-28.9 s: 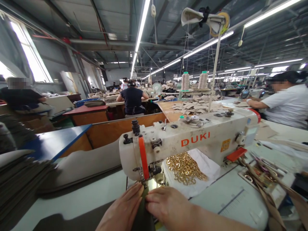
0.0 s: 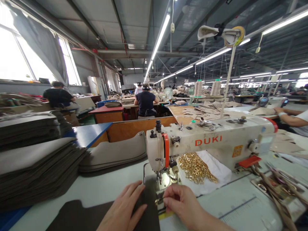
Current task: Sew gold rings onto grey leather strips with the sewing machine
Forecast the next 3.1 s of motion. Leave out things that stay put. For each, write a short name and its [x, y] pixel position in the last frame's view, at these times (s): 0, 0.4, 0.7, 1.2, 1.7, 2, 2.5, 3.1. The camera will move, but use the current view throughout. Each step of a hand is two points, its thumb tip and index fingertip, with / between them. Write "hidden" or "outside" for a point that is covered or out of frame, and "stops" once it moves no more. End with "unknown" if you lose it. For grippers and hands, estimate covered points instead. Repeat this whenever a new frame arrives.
dark grey leather panel: [103, 216] [114, 221] [112, 227] [111, 230] [113, 226] [111, 224] [112, 220] [112, 219]
small grey strip with gold ring: [159, 201] [153, 199] [156, 199] hidden hidden hidden hidden hidden
left hand: [143, 203]/[147, 190] [147, 215]/[151, 196] [153, 202]/[157, 203] [154, 198]/[158, 206] stops
right hand: [165, 204]/[166, 205] [157, 201]/[157, 201] [158, 198]/[159, 201] [168, 204]/[163, 206] outside/[167, 221] [164, 220]/[161, 213] [165, 220]/[161, 214] [162, 220]/[162, 216]

